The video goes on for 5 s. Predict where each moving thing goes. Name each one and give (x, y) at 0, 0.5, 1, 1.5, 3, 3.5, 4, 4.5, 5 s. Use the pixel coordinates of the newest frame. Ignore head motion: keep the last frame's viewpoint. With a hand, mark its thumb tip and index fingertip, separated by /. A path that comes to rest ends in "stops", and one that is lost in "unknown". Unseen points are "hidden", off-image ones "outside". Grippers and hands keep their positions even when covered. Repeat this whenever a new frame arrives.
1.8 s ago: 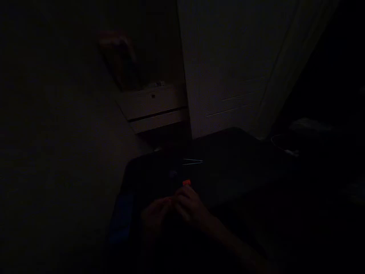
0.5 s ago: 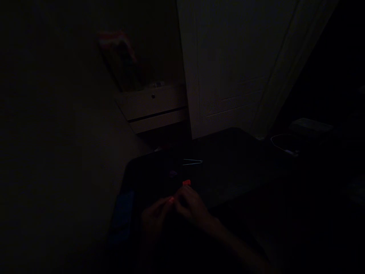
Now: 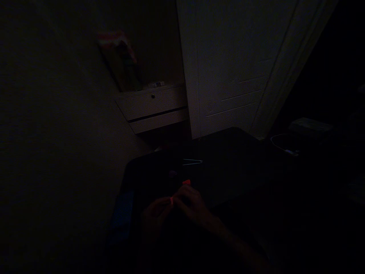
left hand: (174, 202)/(171, 198) (170, 201)/(169, 198) stops
right hand: (174, 198)/(174, 202) (175, 200)/(168, 200) (172, 201)/(168, 197) (172, 201)/(167, 197) (174, 198)/(171, 201) (175, 199)/(172, 201) (175, 203)/(169, 202) (172, 204)/(167, 199) (172, 203)/(167, 199)

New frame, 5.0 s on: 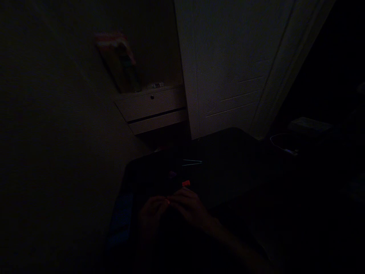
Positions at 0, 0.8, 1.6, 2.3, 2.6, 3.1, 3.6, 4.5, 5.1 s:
left hand: (168, 202)/(163, 200) (167, 200)/(163, 195) (171, 204)/(168, 202) (171, 202)/(169, 202) (170, 203)/(169, 203) (169, 203)/(169, 203) (170, 202)/(168, 202) (171, 201)/(172, 197) (170, 201)/(169, 199)
right hand: (171, 204)/(166, 201) (172, 202)/(170, 201) (173, 200)/(169, 199) (175, 206)/(168, 204) (175, 206)/(167, 203) (173, 205)/(166, 199) (170, 205)/(167, 199) (174, 200)/(173, 203) (173, 202)/(170, 200)

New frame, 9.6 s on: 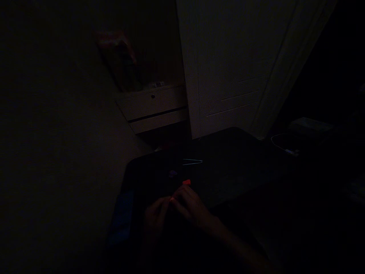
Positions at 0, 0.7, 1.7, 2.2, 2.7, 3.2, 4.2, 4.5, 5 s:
left hand: (168, 198)/(173, 201) (170, 199)/(173, 202) (171, 200)/(172, 200) (167, 200)/(169, 200) (168, 201)/(174, 195) (172, 201)/(176, 190) (169, 201)/(174, 194) (170, 201)/(174, 199) (174, 203)/(175, 200)
right hand: (173, 201)/(173, 202) (174, 201)/(172, 203) (173, 201)/(170, 198) (170, 203)/(170, 202) (173, 198)/(173, 199) (177, 194)/(174, 196) (174, 198)/(172, 200) (174, 202)/(171, 202) (178, 202)/(171, 200)

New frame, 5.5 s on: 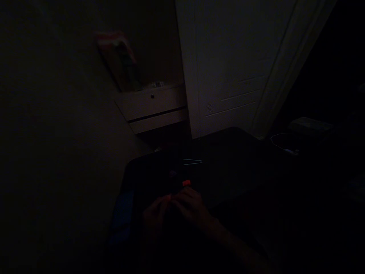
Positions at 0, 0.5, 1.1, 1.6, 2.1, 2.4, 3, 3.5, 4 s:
left hand: (168, 199)/(171, 200) (170, 200)/(172, 204) (171, 201)/(172, 202) (171, 199)/(173, 200) (172, 202)/(174, 202) (172, 202)/(174, 206) (172, 202)/(174, 204) (169, 199)/(170, 199) (172, 202)/(167, 200)
right hand: (173, 202)/(169, 200) (173, 205)/(167, 199) (172, 209)/(166, 196) (173, 202)/(169, 197) (173, 205)/(167, 198) (173, 207)/(168, 201) (173, 204)/(169, 200) (180, 199)/(173, 193) (188, 196)/(182, 195)

